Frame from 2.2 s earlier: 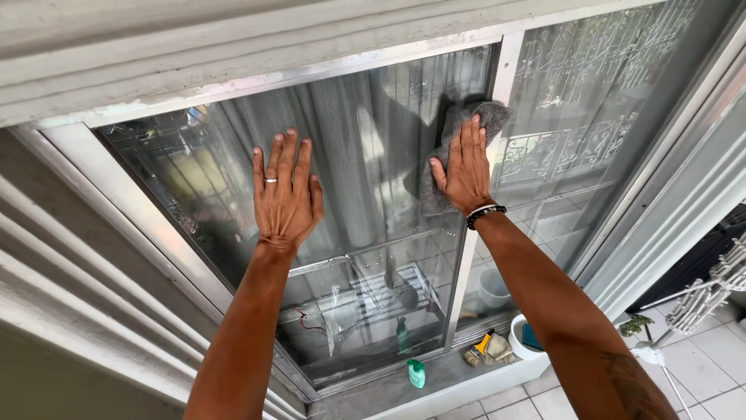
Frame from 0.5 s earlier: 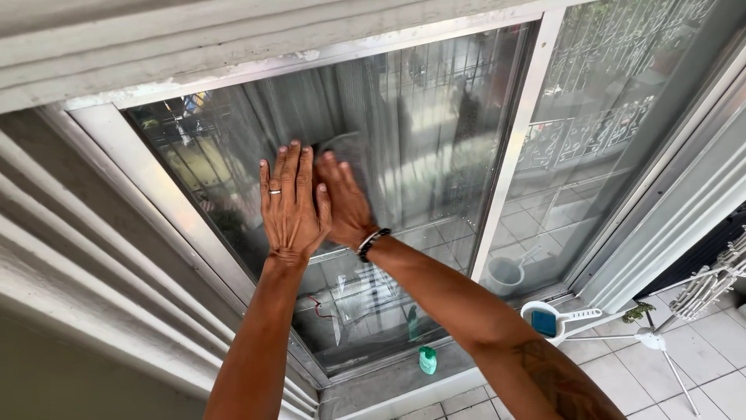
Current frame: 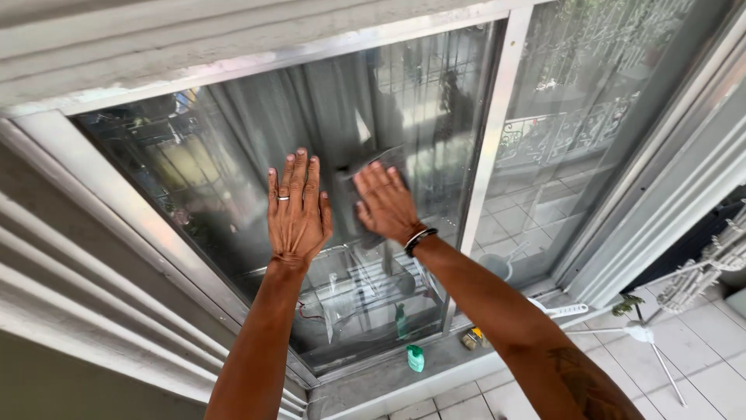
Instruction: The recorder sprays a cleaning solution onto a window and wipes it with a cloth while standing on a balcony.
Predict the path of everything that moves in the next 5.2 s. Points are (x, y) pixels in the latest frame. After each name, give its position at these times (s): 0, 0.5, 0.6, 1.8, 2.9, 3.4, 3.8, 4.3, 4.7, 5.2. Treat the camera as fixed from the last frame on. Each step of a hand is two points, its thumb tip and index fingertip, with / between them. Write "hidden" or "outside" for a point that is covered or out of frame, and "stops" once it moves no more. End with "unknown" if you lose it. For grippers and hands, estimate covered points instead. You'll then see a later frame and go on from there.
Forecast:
gray cleaning cloth: (378, 187) (458, 179) (406, 181) (449, 169) (448, 196) (392, 229) (313, 262) (434, 229) (350, 243) (360, 258)
left hand: (320, 191)/(312, 158) (325, 202)/(316, 171) (327, 204)/(318, 173) (315, 213)/(302, 181) (343, 218)/(335, 188) (331, 237)/(323, 209) (325, 244)/(317, 214) (339, 244)/(335, 214) (325, 243)/(315, 213) (322, 242)/(311, 212)
right hand: (360, 202)/(359, 171) (422, 187)/(441, 154) (375, 200)/(388, 167) (420, 183)/(439, 153) (430, 219)/(435, 192) (373, 250)/(378, 221) (307, 278)/(305, 257) (422, 248)/(421, 225) (338, 266)/(334, 239) (360, 279)/(345, 255)

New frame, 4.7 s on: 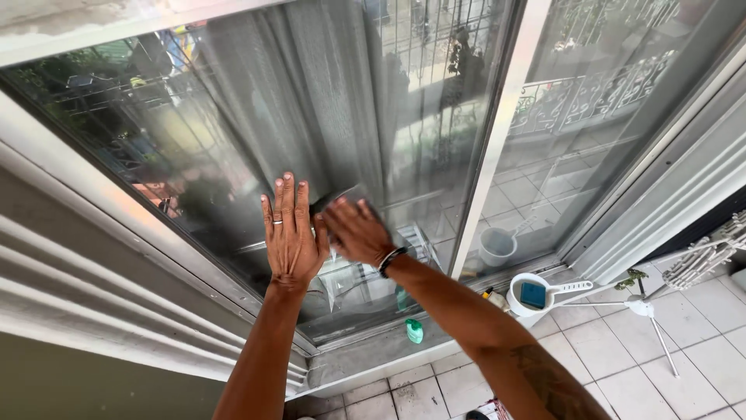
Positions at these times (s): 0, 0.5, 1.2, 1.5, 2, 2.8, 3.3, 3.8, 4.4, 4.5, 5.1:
gray cleaning cloth: (344, 212) (356, 227) (339, 171) (283, 173) (456, 97) (261, 95) (353, 91) (133, 124) (294, 101) (306, 93) (260, 118)
left hand: (315, 214)/(302, 181) (311, 213)/(298, 180) (307, 206)/(290, 172) (297, 197)/(275, 162) (317, 194)/(305, 156) (295, 151)/(248, 93) (348, 108)/(343, 62) (170, 134)/(99, 92) (330, 103)/(303, 57) (325, 112)/(299, 65) (289, 126)/(258, 86)
right hand: (331, 237)/(327, 208) (356, 250)/(339, 225) (317, 199)/(323, 157) (278, 211)/(263, 181) (417, 116)/(453, 64) (259, 132)/(239, 71) (381, 97)/(371, 52) (249, 109)/(242, 46) (342, 89)/(340, 37) (363, 90)/(362, 35) (320, 107)/(326, 53)

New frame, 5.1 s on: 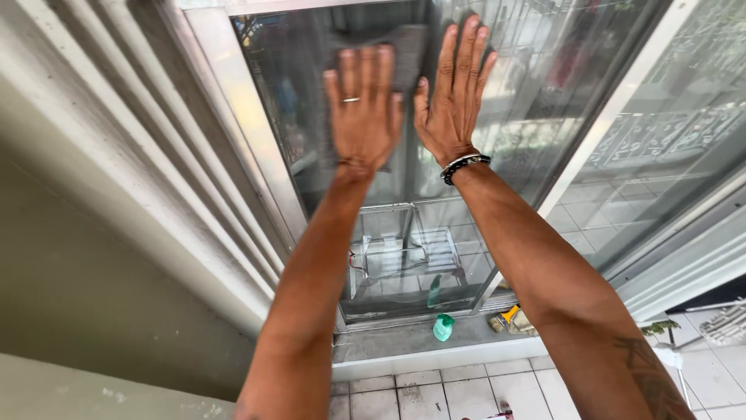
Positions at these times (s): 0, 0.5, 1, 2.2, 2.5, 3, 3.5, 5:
gray cleaning cloth: (375, 79) (301, 76) (464, 75) (358, 71) (294, 70) (429, 107) (304, 121) (405, 160)
left hand: (397, 91)/(383, 50) (336, 88)/(302, 46) (490, 99)/(499, 58) (382, 90)/(365, 43) (338, 78)/(296, 39) (452, 116)/(445, 75) (338, 126)/(303, 98) (433, 164)/(422, 134)
right hand: (428, 79)/(453, 29) (439, 74)/(461, 23) (508, 58)/(527, 7) (436, 76)/(441, 19) (453, 87)/(451, 36) (495, 101)/(493, 67) (409, 144)/(396, 120) (456, 163)/(446, 150)

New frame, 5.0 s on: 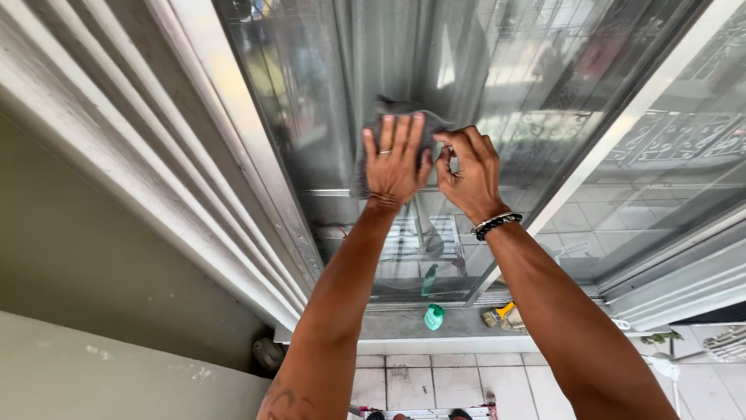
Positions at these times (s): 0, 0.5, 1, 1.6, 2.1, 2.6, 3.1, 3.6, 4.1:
gray cleaning cloth: (396, 142) (426, 145) (325, 157) (434, 183) (325, 171) (395, 182) (409, 188) (340, 177) (426, 178)
left hand: (427, 150)/(417, 116) (444, 163)/(447, 137) (352, 158)/(335, 130) (454, 196)/(461, 178) (339, 178)/(325, 151) (410, 191)/(409, 165) (423, 200)/(429, 178) (363, 178)/(342, 155) (427, 200)/(426, 167)
right hand: (448, 151)/(438, 135) (447, 158)/(439, 144) (427, 176)/(417, 172) (464, 177)/(455, 172) (367, 204)/(347, 177) (425, 201)/(418, 197) (447, 194)/(439, 191) (396, 202)/(384, 188) (432, 203)/(431, 173)

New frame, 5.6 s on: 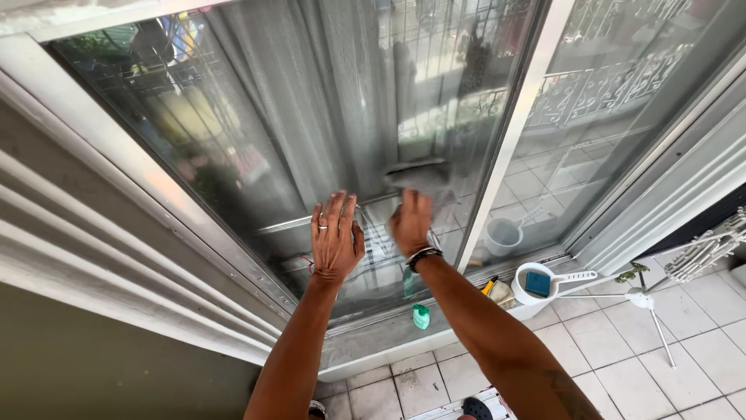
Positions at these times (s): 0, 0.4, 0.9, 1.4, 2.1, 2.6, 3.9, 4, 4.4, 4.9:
gray cleaning cloth: (420, 187) (270, 229) (395, 196) (452, 163) (349, 201) (461, 159) (373, 236) (377, 245) (369, 257) (377, 272)
left hand: (351, 221)/(351, 194) (298, 220)/(292, 193) (357, 225)/(359, 196) (354, 219)/(354, 191) (342, 207)/(335, 176) (361, 210)/(355, 180) (362, 227)/(359, 217) (361, 226)/(361, 219) (365, 241)/(357, 222) (365, 258)/(370, 250)
right hand: (398, 213)/(403, 185) (280, 252)/(274, 229) (384, 222)/(384, 213) (425, 187)/(435, 173) (342, 220)/(339, 202) (434, 173)/(464, 144) (373, 238)/(366, 216) (375, 235)/(373, 214) (383, 238)/(377, 230) (379, 235)/(377, 231)

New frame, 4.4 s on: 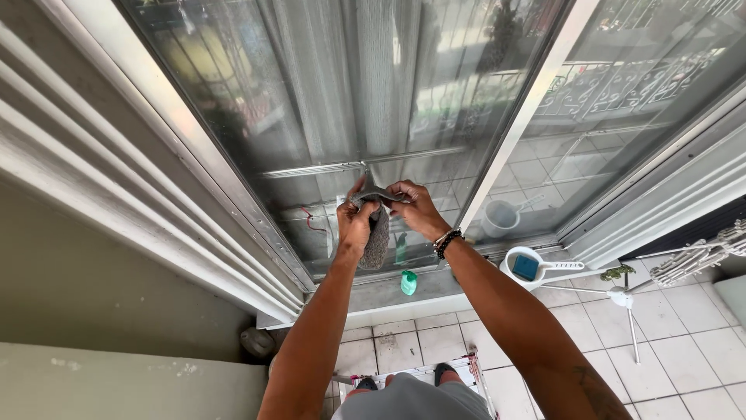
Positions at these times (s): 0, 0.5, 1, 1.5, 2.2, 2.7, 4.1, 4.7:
gray cleaning cloth: (374, 219) (380, 235) (383, 225) (382, 214) (385, 223) (387, 225) (406, 220) (402, 227)
left hand: (373, 202)/(367, 182) (371, 219)/(377, 212) (363, 211)/(361, 204) (361, 230)/(340, 197) (351, 213)/(348, 208) (344, 218)/(342, 220) (363, 221)/(365, 210) (371, 210)/(378, 208)
right hand: (391, 203)/(386, 194) (388, 198)/(386, 195) (398, 184)/(394, 180) (402, 205)/(401, 199) (413, 197)/(409, 191) (415, 209)/(413, 210) (456, 193)/(442, 196) (443, 211)/(440, 204)

